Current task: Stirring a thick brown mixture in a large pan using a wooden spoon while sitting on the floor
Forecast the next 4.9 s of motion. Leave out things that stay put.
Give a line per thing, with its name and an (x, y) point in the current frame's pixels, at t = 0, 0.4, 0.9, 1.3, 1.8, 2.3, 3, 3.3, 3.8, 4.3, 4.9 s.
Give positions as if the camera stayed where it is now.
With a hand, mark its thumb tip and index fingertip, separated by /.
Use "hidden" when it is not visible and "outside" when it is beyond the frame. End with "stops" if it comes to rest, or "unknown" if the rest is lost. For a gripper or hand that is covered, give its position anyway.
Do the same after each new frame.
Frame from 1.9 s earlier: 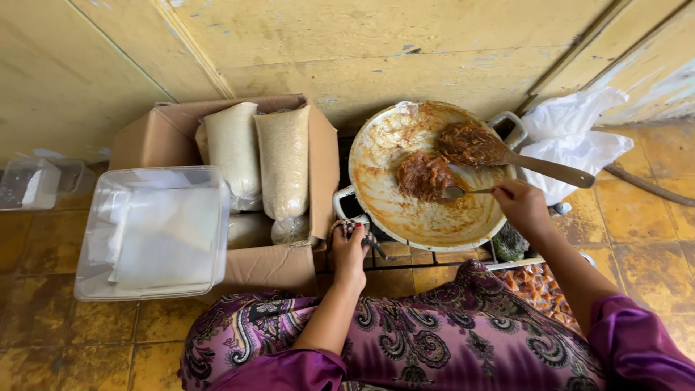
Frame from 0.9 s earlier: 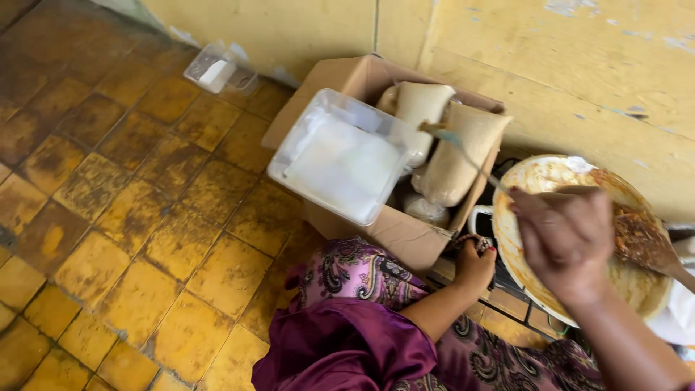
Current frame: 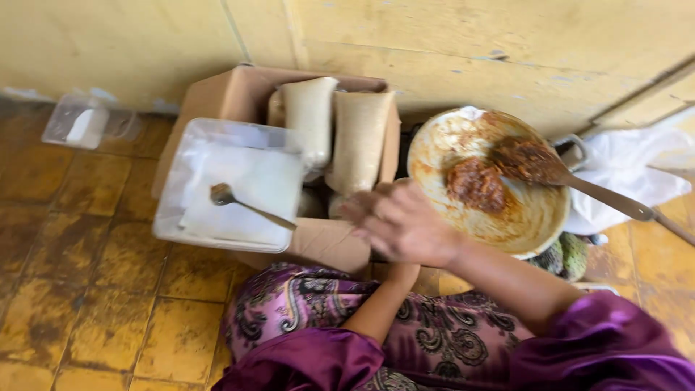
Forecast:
wooden spatula: (559, 174) (559, 174) (559, 174) (559, 174) (559, 174) (559, 174) (559, 174) (570, 173) (576, 196) (520, 193) (584, 212)
left hand: (413, 230)/(406, 227) (425, 227)/(419, 220) (427, 213)/(423, 209) (408, 214)/(394, 196) (414, 215)/(401, 206) (421, 214)/(409, 195) (418, 224)/(405, 205) (420, 226)/(411, 207) (422, 217)/(406, 201) (413, 218)/(403, 207) (412, 222)/(404, 207)
right hand: (356, 235)/(348, 215) (501, 222)/(493, 222) (503, 239)/(499, 239) (599, 203)/(611, 189) (597, 174)/(608, 167) (595, 149)/(595, 138) (597, 155)/(606, 156) (605, 189)/(611, 180) (614, 221)/(617, 223) (547, 220)/(534, 202) (623, 230)/(595, 212)

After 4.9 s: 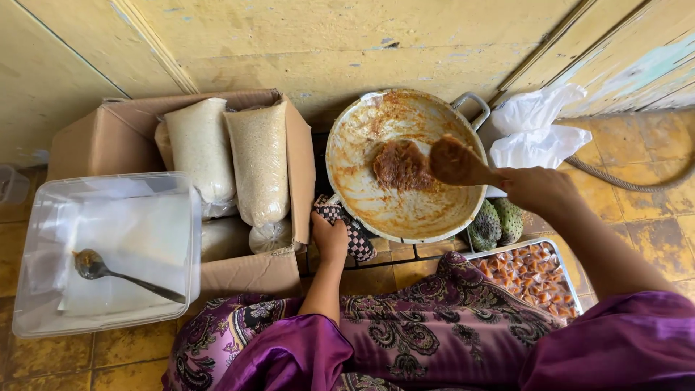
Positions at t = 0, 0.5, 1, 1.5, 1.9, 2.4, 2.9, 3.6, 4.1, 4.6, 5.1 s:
wooden spatula: (483, 174) (482, 185) (472, 188) (480, 184) (458, 186) (449, 197) (447, 202) stops
metal tray of wrapped sweets: (526, 280) (526, 280) (526, 280) (526, 280) (526, 280) (526, 280) (526, 280) (547, 277) (548, 281) (545, 283) (516, 278)
right hand: (514, 185)/(491, 172) (496, 198)/(498, 184) (492, 212)/(492, 197) (515, 200)/(503, 181) (473, 204)/(464, 183) (472, 207)/(487, 193) (452, 275)/(450, 263) (478, 263)/(477, 246) (465, 261)/(463, 250) (465, 263)/(464, 252) (479, 235)/(489, 229)

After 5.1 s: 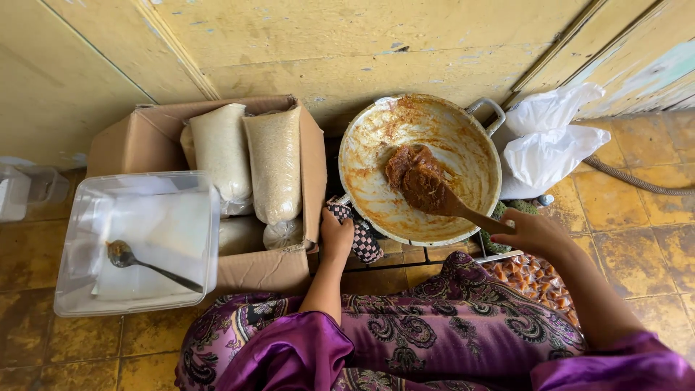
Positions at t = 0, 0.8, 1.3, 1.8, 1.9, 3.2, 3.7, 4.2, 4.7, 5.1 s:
wooden spatula: (456, 207) (431, 168) (446, 170) (455, 165) (465, 171) (416, 219) (470, 214) (488, 192) (468, 179) (452, 160)
right hand: (492, 238)/(502, 231) (449, 191)/(443, 176) (455, 197)/(455, 184) (462, 188)/(465, 172) (479, 190)/(481, 177) (423, 232)/(417, 225) (487, 227)/(467, 234) (508, 240)/(512, 222) (504, 185)/(478, 169) (476, 165)/(464, 157)

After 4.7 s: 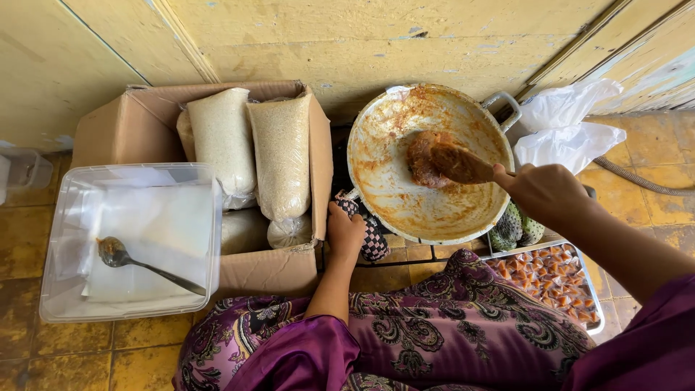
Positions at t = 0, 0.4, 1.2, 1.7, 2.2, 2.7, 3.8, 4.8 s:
wooden spatula: (486, 173) (469, 153) (436, 157) (440, 147) (466, 165) (452, 165) (489, 173) (482, 170)
right hand: (525, 181)/(498, 163) (495, 159)/(482, 149) (461, 173)/(450, 160) (460, 157)/(466, 166) (504, 180)/(491, 162) (484, 163)/(470, 165) (537, 192)/(502, 169) (515, 194)/(507, 181)

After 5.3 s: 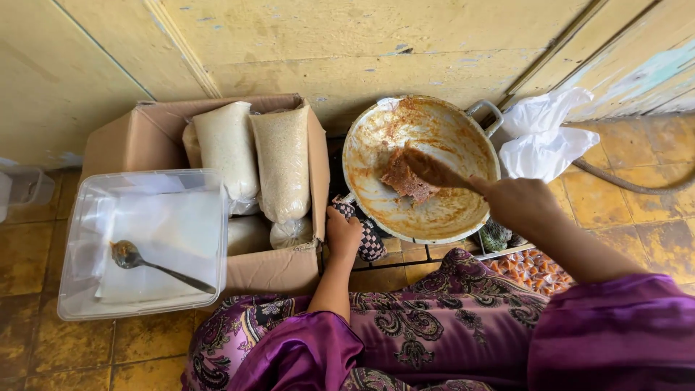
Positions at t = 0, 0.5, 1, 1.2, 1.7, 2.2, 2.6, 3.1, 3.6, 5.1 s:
wooden spatula: (458, 180) (450, 177) (454, 195) (453, 208) (457, 169) (452, 160) (463, 197) (450, 171) (426, 156) (452, 158)
right hand: (489, 197)/(475, 183) (478, 174)/(474, 177) (480, 209)/(471, 195) (480, 232)/(473, 220) (490, 179)/(482, 175) (476, 158)/(485, 169) (491, 220)/(485, 210) (488, 184)/(463, 165) (452, 150)/(450, 153) (479, 162)/(479, 164)

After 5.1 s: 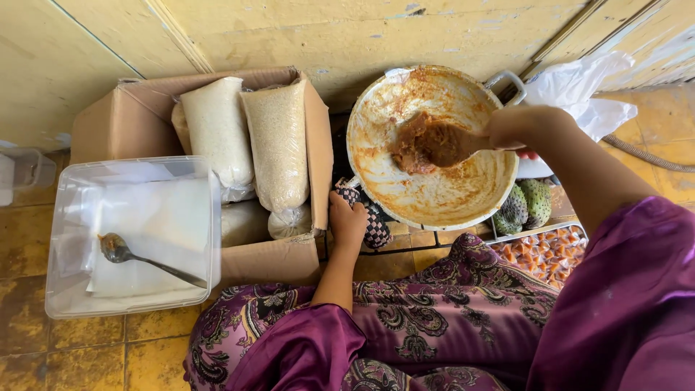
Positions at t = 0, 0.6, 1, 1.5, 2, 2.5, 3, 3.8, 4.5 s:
wooden spatula: (467, 142) (467, 186) (472, 152) (466, 142) (488, 196) (471, 171) (474, 169) (450, 158) (432, 156)
right hand: (497, 148)/(497, 149) (509, 213)/(490, 185) (496, 162)/(490, 165) (493, 144)/(496, 147) (516, 221)/(502, 199) (502, 182)/(488, 170) (495, 195)/(490, 177) (476, 169)/(463, 164) (465, 188)/(446, 167)

